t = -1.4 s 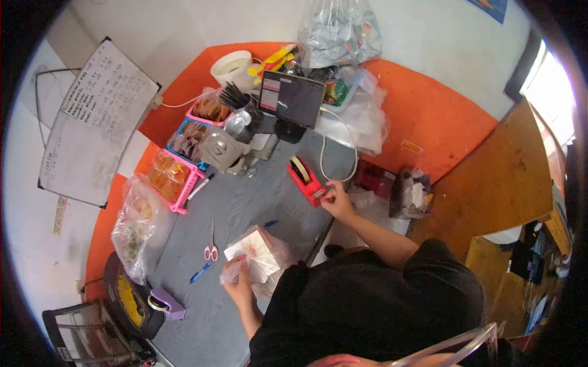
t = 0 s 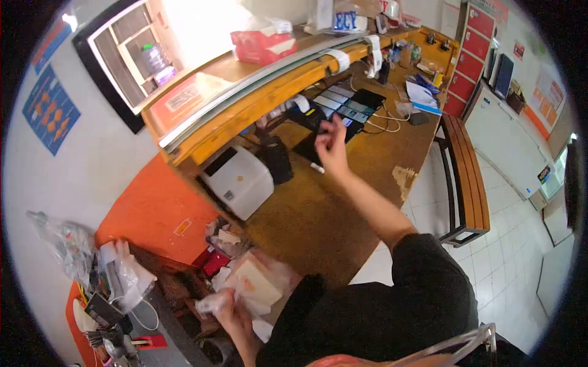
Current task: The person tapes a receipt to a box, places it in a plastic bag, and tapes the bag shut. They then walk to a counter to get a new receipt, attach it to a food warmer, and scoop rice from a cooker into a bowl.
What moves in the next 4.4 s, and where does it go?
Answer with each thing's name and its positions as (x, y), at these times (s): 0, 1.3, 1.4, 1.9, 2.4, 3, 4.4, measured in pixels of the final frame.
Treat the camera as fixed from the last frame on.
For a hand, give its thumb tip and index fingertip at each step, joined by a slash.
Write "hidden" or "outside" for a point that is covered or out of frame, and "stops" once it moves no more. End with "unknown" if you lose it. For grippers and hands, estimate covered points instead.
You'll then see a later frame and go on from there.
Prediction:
food box in clear plastic bag: (254, 284) (308, 240) (308, 242) (311, 243) (309, 242) (309, 244) (303, 248)
left hand: (227, 295)/(225, 292) (332, 244)/(320, 221) (330, 245)/(319, 223) (324, 255)/(321, 228) (320, 256)/(318, 230) (335, 261)/(323, 234) (429, 223)/(433, 204)
right hand: (317, 142)/(334, 119) (302, 208)/(297, 182) (296, 213)/(292, 188) (331, 218)/(325, 216) (349, 265)/(352, 239) (340, 268)/(344, 242) (323, 121)/(321, 115)

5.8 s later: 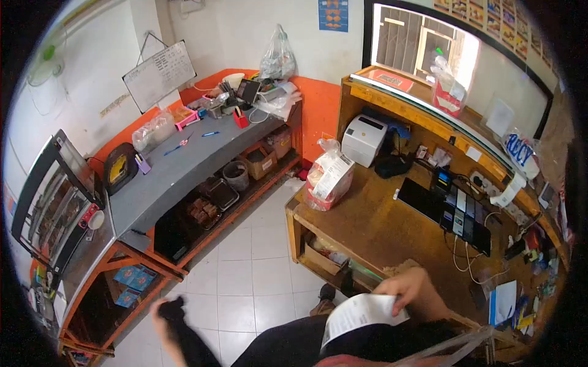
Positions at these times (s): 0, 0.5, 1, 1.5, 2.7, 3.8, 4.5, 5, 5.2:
long printed receipt: (361, 317) (493, 283) (435, 285) (487, 256) (484, 215) (459, 206) (471, 199) (452, 209) (442, 208)
left hand: (170, 309)/(166, 301) (193, 287)/(203, 272) unknown
right hand: (394, 315)/(388, 315) (494, 285)/(496, 274) (429, 291)/(426, 285) (474, 275)/(478, 255) unknown

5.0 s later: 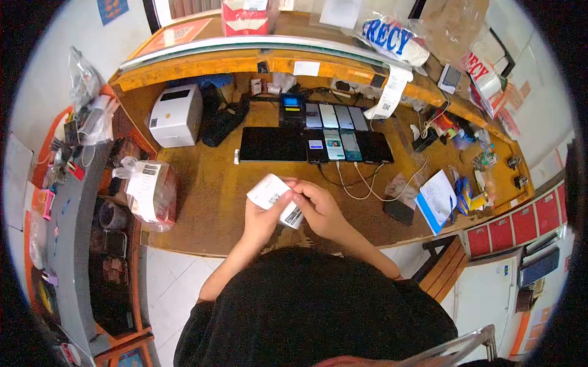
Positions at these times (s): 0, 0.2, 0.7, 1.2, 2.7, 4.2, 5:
long printed receipt: (273, 196) (259, 199) (246, 161) (277, 63) hidden hidden hidden
short printed order slip: hidden (298, 239) (281, 174) (303, 80) (196, 338) hidden hidden
left hand: (291, 196)/(290, 183) (287, 208)/(282, 191) (255, 235)/(256, 208) (264, 360)/(288, 351) unknown
right hand: (295, 194)/(288, 191) (284, 196)/(272, 195) (251, 143)/(250, 130) (281, 50)/(279, 46) outside/(178, 366) unknown

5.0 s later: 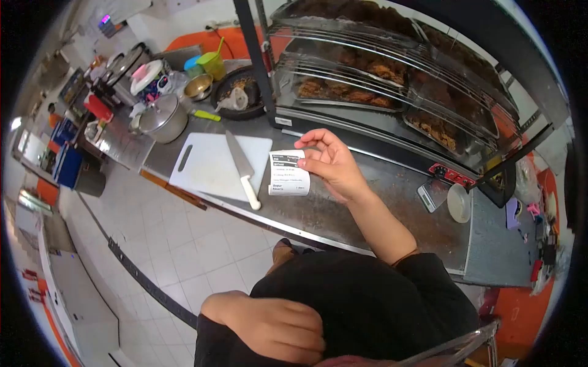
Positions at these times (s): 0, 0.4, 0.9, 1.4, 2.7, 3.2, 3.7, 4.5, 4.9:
short printed order slip: (289, 172) (305, 117) outside outside outside hidden hidden hidden hidden
left hand: (302, 357)/(309, 354) (292, 142)/(272, 89) (336, 5)/outside (320, 73)/(319, 60) (256, 246)/(256, 247) (205, 301)/(207, 302) (46, 270)/(39, 271) (45, 203)/(41, 203) (33, 175)/(31, 174)
right hand: (302, 163)/(304, 139) (317, 100)/(325, 77) outside outside (238, 171)/(236, 171) (216, 252)/(216, 248) (51, 211)/(47, 207) (48, 170)/(46, 165) (37, 147)/(37, 150)

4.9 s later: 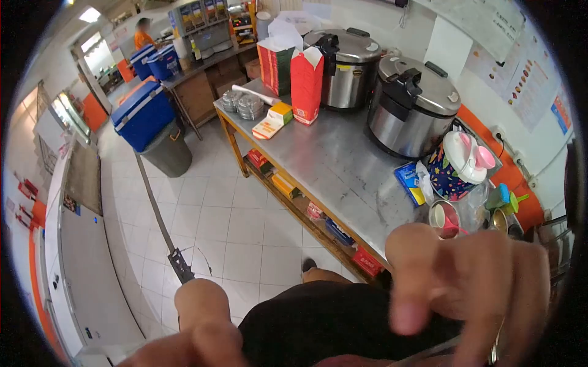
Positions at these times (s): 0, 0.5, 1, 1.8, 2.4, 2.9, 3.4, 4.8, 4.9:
orange and cream takeaway box: hidden hidden hidden hidden (285, 22) (285, 22) (285, 22) (293, 16) (291, 9)
right hand: (537, 312)/(508, 342) (319, 135)/(330, 139) (199, 89)/(190, 85) (222, 94)/(222, 94) (176, 94)/(176, 93) (210, 79)/(212, 79) (242, 47)/(246, 45) (294, 23)/(295, 23) (294, 13)/(296, 11)

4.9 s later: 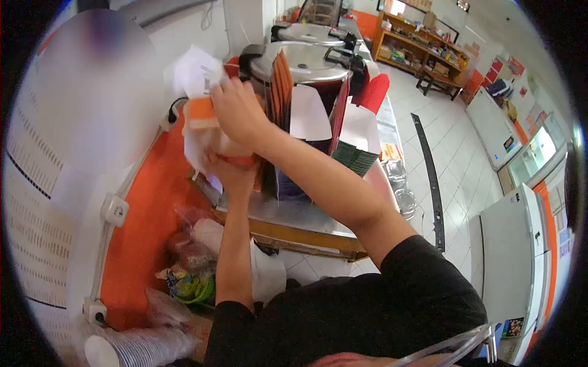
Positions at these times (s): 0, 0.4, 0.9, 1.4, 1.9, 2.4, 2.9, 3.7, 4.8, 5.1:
orange and cream takeaway box: (210, 99) (386, 31) (476, 191) (493, 200) (484, 149) (467, 117) (420, 75) (382, 40) (375, 29) (375, 29)
metal pot lid: hidden hidden hidden hidden hidden (353, 40) (353, 40) (353, 40) (355, 38) (367, 65)
left hand: (257, 158)/(205, 145) (250, 182)/(218, 168) (442, 297)/(443, 295) (494, 234)/(491, 240) (499, 163)/(496, 163) (480, 115)/(480, 117) (444, 79)/(444, 80) (404, 44)/(405, 45) (399, 42)/(397, 42) (401, 46)/(401, 46)
right hand: (219, 103)/(218, 95) (476, 84)/(472, 69) (491, 220)/(491, 216) (504, 216)/(504, 212) (498, 160)/(496, 157) (478, 120)/(476, 119) (431, 77)/(428, 76) (386, 42)/(385, 39) (359, 33)/(354, 31) (371, 58)/(368, 57)

